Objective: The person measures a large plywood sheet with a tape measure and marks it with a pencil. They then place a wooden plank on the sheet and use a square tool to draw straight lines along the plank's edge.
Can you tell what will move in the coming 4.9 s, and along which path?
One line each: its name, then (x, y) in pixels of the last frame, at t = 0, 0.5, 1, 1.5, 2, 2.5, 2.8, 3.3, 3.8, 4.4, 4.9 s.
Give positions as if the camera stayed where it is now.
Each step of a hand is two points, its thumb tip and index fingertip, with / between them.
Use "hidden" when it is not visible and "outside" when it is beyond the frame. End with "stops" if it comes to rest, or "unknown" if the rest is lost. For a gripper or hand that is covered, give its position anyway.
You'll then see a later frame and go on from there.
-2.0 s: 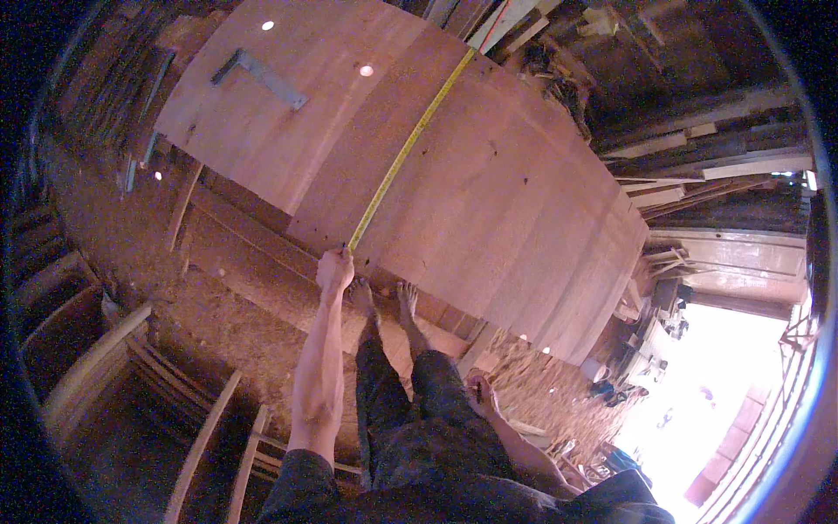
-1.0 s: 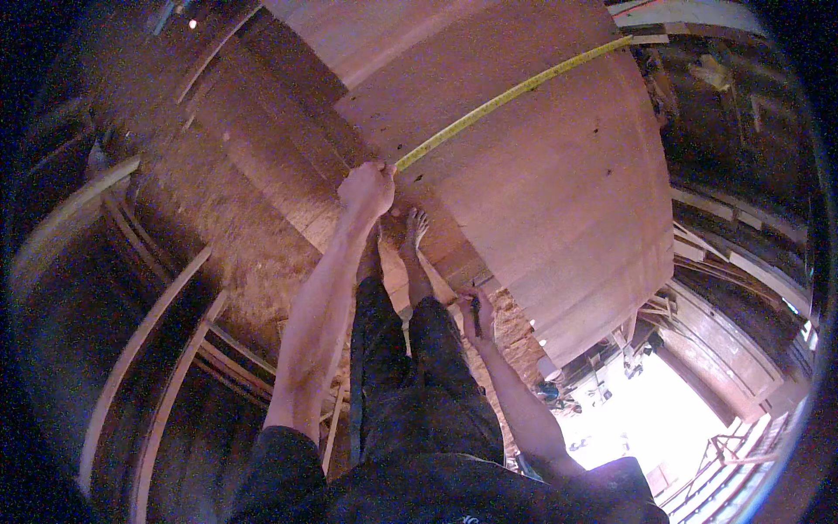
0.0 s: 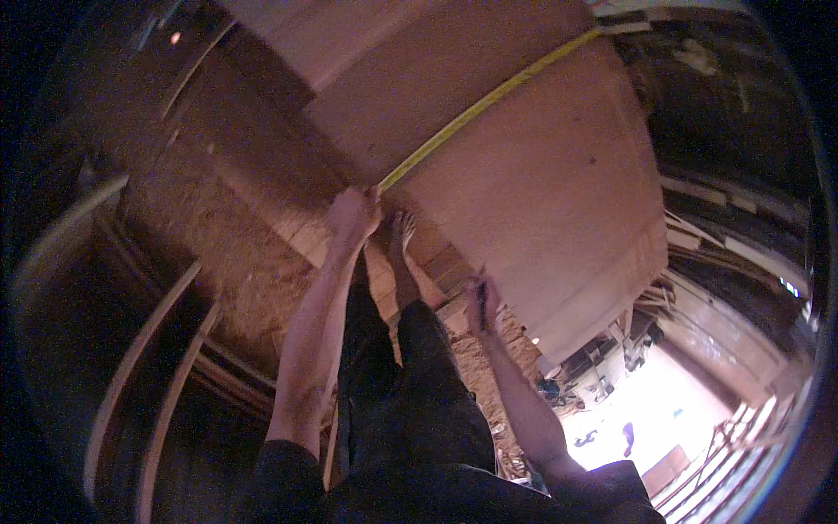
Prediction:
red tape measure with yellow blade: (471, 113) (456, 120) (453, 135) (447, 143) (407, 173) (401, 179) stops
black pencil: (482, 301) (487, 179) (504, 152) (498, 156) (437, 137) (435, 144) stops
right hand: (470, 283)/(472, 280) (476, 146)/(455, 149) (495, 140)/(474, 125) (499, 151)/(475, 138) (402, 144)/(408, 143) (400, 148)/(421, 152) stops

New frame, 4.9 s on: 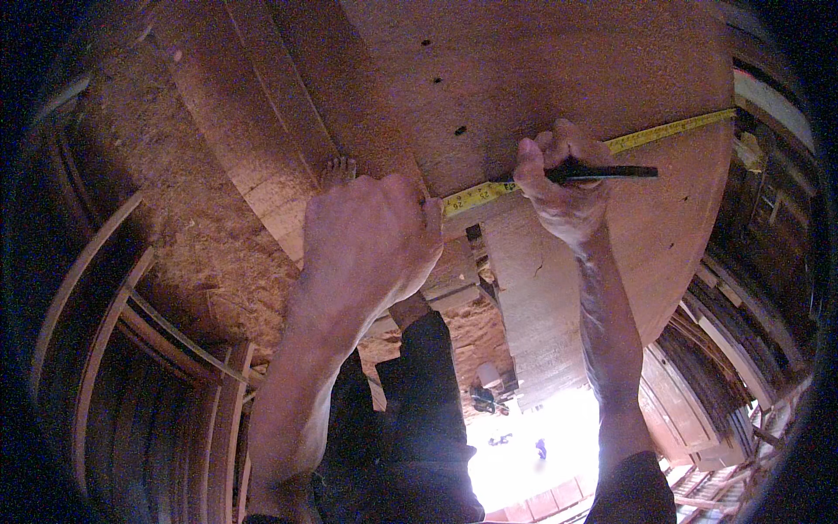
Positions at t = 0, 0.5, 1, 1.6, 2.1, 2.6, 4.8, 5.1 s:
red tape measure with yellow blade: (477, 196) (491, 198) (712, 150) outside hidden hidden hidden hidden
black pencil: (576, 173) (576, 168) (643, 252) (587, 215) (587, 230) (476, 229) hidden hidden
left hand: (427, 211)/(393, 217) (430, 214)/(408, 228) (513, 236)/(466, 254) (105, 292)/(125, 303) unknown
right hand: (514, 144)/(553, 169) (526, 143)/(548, 163) (658, 245)/(647, 217) (570, 184)/(602, 171) (600, 207)/(586, 218) (467, 200)/(502, 203) unknown

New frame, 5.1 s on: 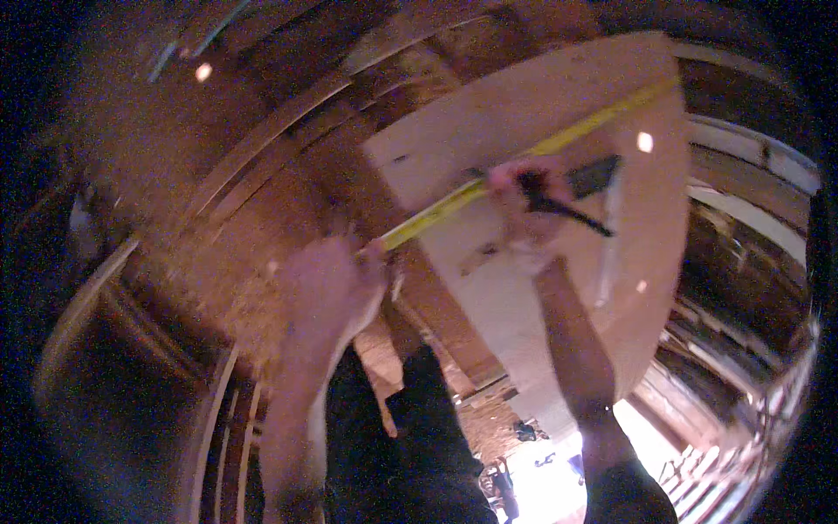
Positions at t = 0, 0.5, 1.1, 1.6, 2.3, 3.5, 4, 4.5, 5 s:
red tape measure with yellow blade: (448, 206) (502, 139) (498, 129) (431, 185) (409, 198) (395, 196) (405, 193) stops
black pencil: (547, 204) (539, 228) (554, 233) (535, 176) (485, 152) (465, 137) (481, 141) stops
left hand: (371, 247)/(355, 264) (364, 233)/(342, 246) (352, 228)/(308, 243) (364, 225)/(340, 244) (357, 225)/(329, 249) (347, 225)/(323, 249) (357, 216)/(329, 240) (354, 214)/(329, 235) (357, 212)/(328, 230)
right hand: (488, 176)/(502, 173) (491, 201)/(506, 198) (506, 207)/(520, 205) (463, 165)/(487, 162) (439, 154)/(444, 158) (443, 129)/(439, 136) (438, 143)/(430, 144) (436, 143)/(446, 144) (435, 145)/(444, 142)

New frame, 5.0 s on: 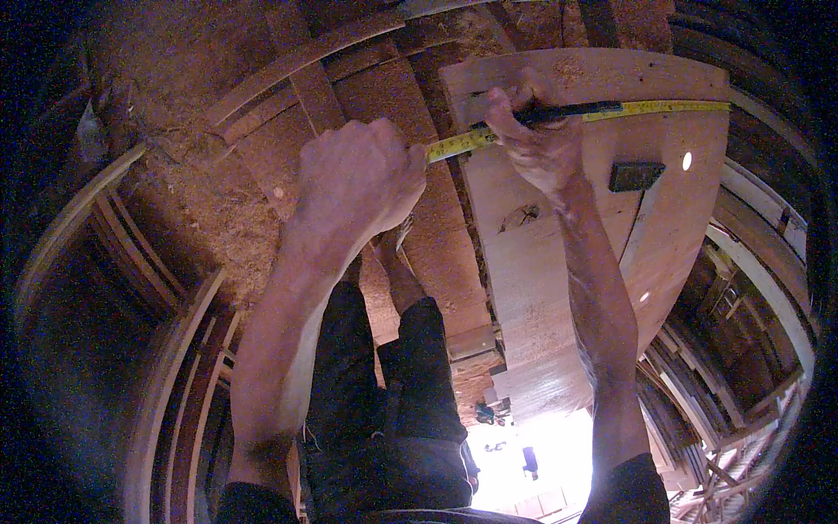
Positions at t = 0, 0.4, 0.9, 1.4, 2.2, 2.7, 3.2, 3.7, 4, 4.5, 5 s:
red tape measure with yellow blade: (461, 143) (459, 144) (460, 143) (462, 140) (645, 180) (661, 178) (673, 177) (666, 197) stops
black pencil: (550, 114) (548, 112) (550, 113) (553, 111) (599, 321) (445, 393) (417, 412) (398, 426) (363, 433) (348, 436) (344, 440)
left hand: (415, 149)/(374, 162) (414, 149)/(375, 163) (413, 150)/(376, 164) (409, 149)/(376, 161) (459, 240)/(437, 237) (587, 196)/(597, 125) (639, 210)/(673, 202) (359, 252)/(374, 211) (360, 188)/(376, 169) (530, 321)/(541, 311) (513, 387)/(521, 381)
right hand: (504, 109)/(515, 108) (505, 103)/(513, 107) (494, 115)/(486, 108) (492, 98)/(506, 106) (597, 284)/(587, 300) (438, 376)/(437, 387) (415, 399)/(410, 398) (406, 413)/(398, 413) (366, 429)/(355, 428) (363, 428)/(355, 425) (356, 434)/(348, 432)

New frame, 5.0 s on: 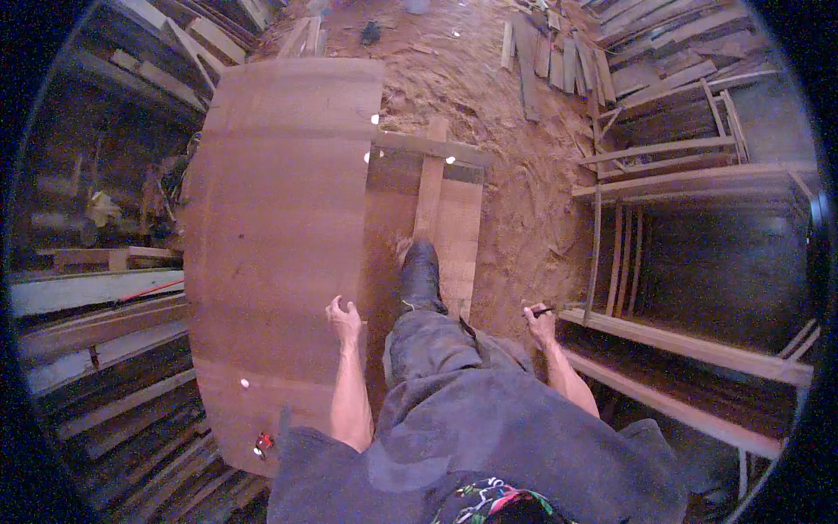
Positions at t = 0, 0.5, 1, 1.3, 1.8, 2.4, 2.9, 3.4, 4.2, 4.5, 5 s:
black pencil: (541, 310) (585, 205) (502, 71) (450, 16) outside outside (216, 52) (149, 139) (78, 330) stops
long wooden plank: hidden hidden hidden hidden hidden hidden (116, 229) (116, 229) (63, 329) (56, 333) (58, 334)
left hand: (348, 303)/(338, 297) (364, 176)/(347, 173) (335, 145)/(319, 169) (333, 145)/(323, 164) (323, 106)/(327, 129) (302, 112)/(306, 123) (292, 98)/(307, 105) (265, 111)/(281, 111) (218, 187)/(228, 188) (208, 187)/(218, 188) (217, 188)/(226, 187)
right hand: (525, 308)/(530, 310) (571, 203)/(575, 209) (546, 116)/(554, 122) (495, 33)/(503, 34) outside outside/(298, 0) (228, 49)/(234, 46) (151, 143)/(154, 143) (82, 332)/(74, 326) (77, 341)/(74, 332) (81, 336)/(80, 335)

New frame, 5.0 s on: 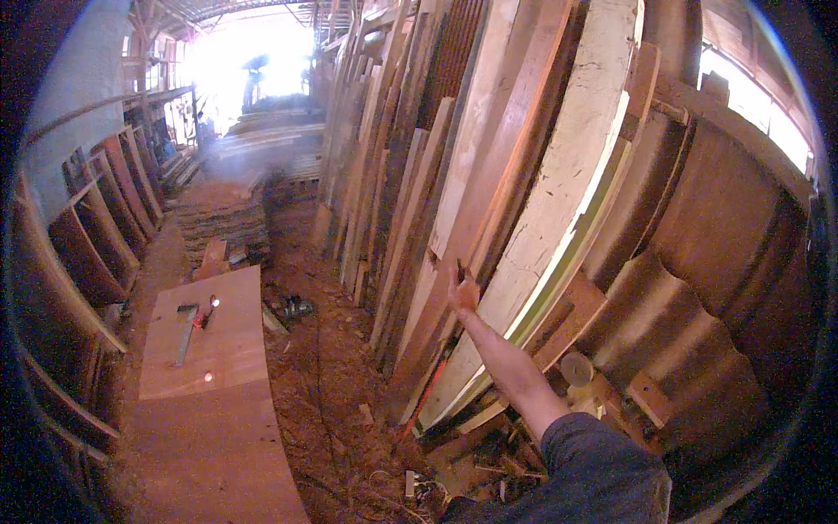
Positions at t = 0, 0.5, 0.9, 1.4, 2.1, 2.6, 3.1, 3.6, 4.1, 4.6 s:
black pencil: (461, 271) (430, 316) (362, 415) (377, 457) (316, 497) (306, 489) (287, 473) (265, 485) (219, 447) (197, 434)
long wooden plank: (466, 236) (434, 242) (267, 393) outside outside (257, 488) (266, 482) (238, 484) (203, 458) (175, 445)
left hand: outside (352, 474)/(319, 463) (351, 421)/(276, 406) outside outside outside outside outside outside outside
right hand: (448, 270)/(461, 266) (407, 318)/(418, 312) (349, 432)/(355, 414) (375, 473)/(375, 468) (334, 509)/(308, 502) (296, 508)/(289, 497) (273, 491)/(273, 482) (257, 499)/(272, 498) (214, 456)/(226, 461) (196, 449)/(202, 451)

